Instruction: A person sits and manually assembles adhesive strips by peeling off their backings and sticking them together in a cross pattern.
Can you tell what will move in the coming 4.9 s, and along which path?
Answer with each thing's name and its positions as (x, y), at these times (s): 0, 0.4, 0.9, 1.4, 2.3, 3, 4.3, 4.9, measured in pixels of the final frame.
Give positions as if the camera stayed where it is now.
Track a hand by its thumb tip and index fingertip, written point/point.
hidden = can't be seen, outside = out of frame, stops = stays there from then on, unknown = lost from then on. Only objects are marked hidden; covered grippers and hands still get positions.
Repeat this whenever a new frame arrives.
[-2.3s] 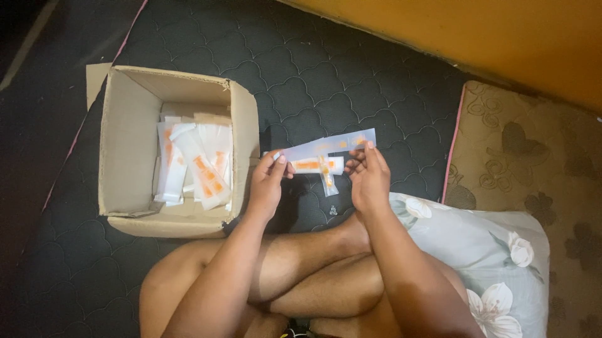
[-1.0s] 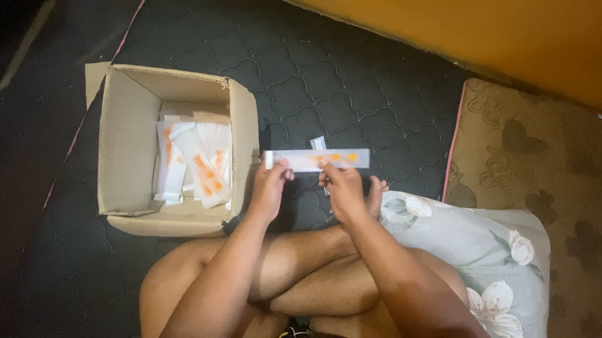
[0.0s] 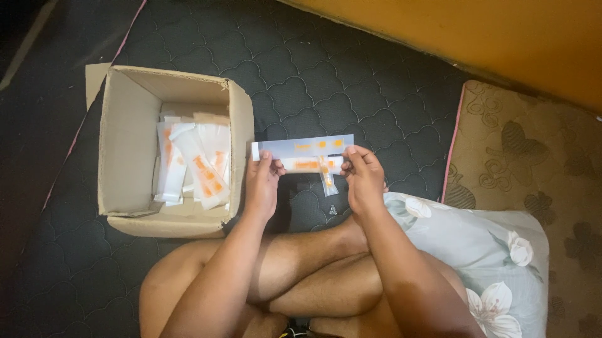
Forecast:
translucent plastic strip with orange print: (303, 147) (300, 170) (306, 175) (283, 179) (324, 157) (319, 148) (309, 187) (287, 203)
left hand: (266, 151)/(270, 157) (288, 159)/(292, 164) (300, 168)/(300, 175) (269, 152)/(272, 161) (317, 171)/(319, 179) (273, 162)/(273, 168) (306, 175)/(305, 184) (267, 157)/(270, 161)
right hand: (351, 150)/(349, 147) (321, 168)/(319, 159) (313, 171)/(311, 180) (297, 222)/(299, 223) (314, 165)/(315, 181) (345, 152)/(341, 160) (308, 172)/(308, 186) (296, 231)/(296, 229)

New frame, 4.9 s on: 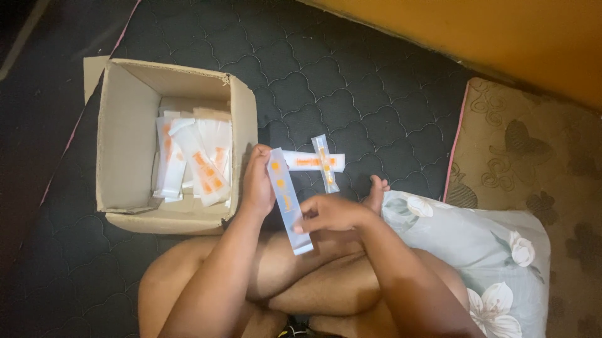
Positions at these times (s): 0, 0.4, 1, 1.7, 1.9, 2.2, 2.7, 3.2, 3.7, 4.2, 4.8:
translucent plastic strip with orange print: (288, 201) (287, 198) (330, 159) (316, 145) (322, 142) (321, 153) (323, 175) (322, 182) (315, 176) (317, 182) (323, 184)
left hand: (267, 154)/(271, 158) (266, 150)/(272, 157) (303, 165)/(303, 173) (275, 149)/(283, 154) (278, 152)/(287, 148) (287, 164)/(297, 158) (291, 193)/(305, 183) (292, 193)/(292, 201) (275, 185)/(274, 193) (277, 192)/(281, 189) (278, 187)/(284, 192)
right hand: (296, 230)/(297, 227) (292, 234)/(293, 234) (313, 164)/(319, 179) (358, 144)/(356, 140) (363, 145)/(359, 143) (347, 154)/(328, 163) (310, 184)/(313, 187) (319, 192)/(321, 192) (361, 178)/(357, 176) (361, 191)/(357, 185) (371, 195)/(365, 190)

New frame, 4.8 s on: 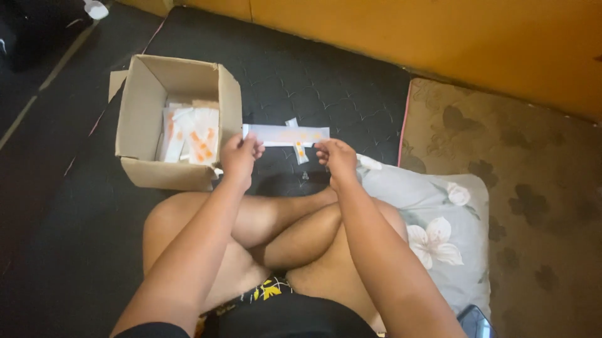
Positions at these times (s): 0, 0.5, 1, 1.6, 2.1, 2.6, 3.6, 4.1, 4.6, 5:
translucent plastic strip with orange print: (286, 134) (286, 131) (285, 129) (272, 153) (284, 144) (261, 133) (297, 122) (290, 124) (289, 118) (289, 118)
left hand: (251, 135)/(257, 141) (253, 137)/(257, 141) (255, 136)/(260, 138) (264, 143)/(267, 145) (279, 144)/(278, 153) (251, 120)/(250, 127) (281, 139)/(286, 141) (260, 132)/(262, 138) (251, 125)/(253, 128) (250, 124)/(253, 127)
right hand: (325, 144)/(320, 142) (323, 135)/(318, 134) (319, 132)/(315, 132) (280, 145)/(279, 143) (286, 134)/(281, 139) (273, 168)/(271, 170) (270, 126)/(270, 136) (299, 127)/(293, 129) (320, 117)/(315, 122) (320, 116)/(315, 122)

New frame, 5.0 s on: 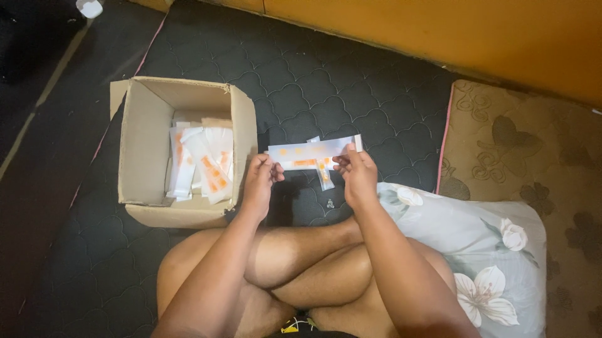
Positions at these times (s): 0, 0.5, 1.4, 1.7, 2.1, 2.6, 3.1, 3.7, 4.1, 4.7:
translucent plastic strip with orange print: (315, 149) (305, 162) (298, 185) (288, 192) (286, 193) (319, 160) (318, 160) (313, 152) stops
left hand: (270, 160)/(273, 163) (268, 163)/(272, 165) (285, 166)/(286, 173) (264, 158)/(267, 163) (264, 156)/(267, 165) (288, 165)/(295, 177) (301, 171)/(304, 181) (277, 164)/(277, 174) (277, 162)/(284, 169) (285, 170)/(292, 160)
right hand: (351, 145)/(344, 151) (345, 155)/(352, 138) (297, 180)/(296, 189) (294, 215)/(293, 214) (297, 225)/(294, 224) (305, 170)/(307, 180) (299, 170)/(305, 185) (351, 145)/(345, 153) (358, 142)/(349, 145) (328, 151)/(316, 156)

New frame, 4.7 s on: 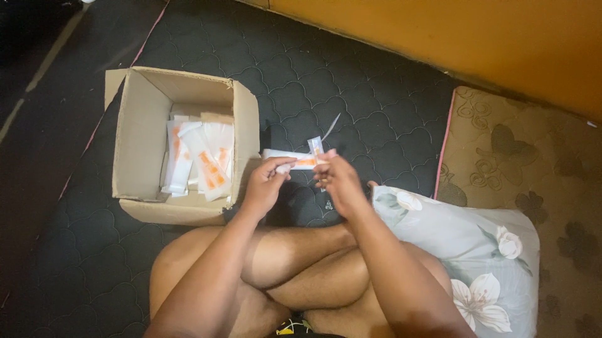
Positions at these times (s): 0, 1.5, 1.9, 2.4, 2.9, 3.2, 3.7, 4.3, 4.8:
translucent plastic strip with orange print: (315, 150) (310, 151) (309, 150) (300, 165) (305, 184) (301, 185) (282, 183) (283, 184) (314, 160)
left hand: (287, 170)/(294, 160) (276, 162)/(275, 170) (273, 159)/(277, 167) (277, 160)/(282, 171) (299, 174)/(301, 185) (296, 172)/(297, 177) (269, 155)/(271, 161) (269, 153)/(272, 161) (281, 159)/(291, 170)
right hand: (331, 153)/(318, 157) (353, 150)/(350, 147) (356, 149)/(351, 147) (333, 155)/(335, 142) (299, 171)/(298, 179) (306, 173)/(306, 178) (295, 212)/(297, 213) (296, 226)/(299, 226) (303, 176)/(303, 183)

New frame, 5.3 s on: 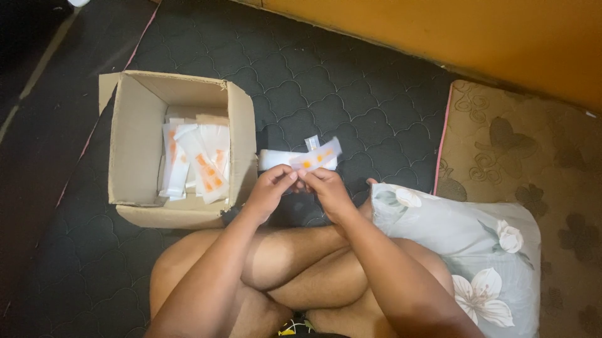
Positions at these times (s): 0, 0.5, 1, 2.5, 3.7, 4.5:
translucent plastic strip with orange print: (317, 157) (317, 147) (314, 145) (283, 207) (313, 161) (310, 150)
left hand: (299, 172)/(300, 181) (274, 162)/(278, 171) (269, 159)/(273, 165) (264, 163)/(264, 169) (273, 159)/(287, 171) (275, 161)/(275, 169)
right hand: (299, 171)/(303, 185) (337, 150)/(332, 149) (351, 144)/(344, 143) (286, 228)/(284, 226) (304, 173)/(305, 189) (331, 152)/(328, 153)

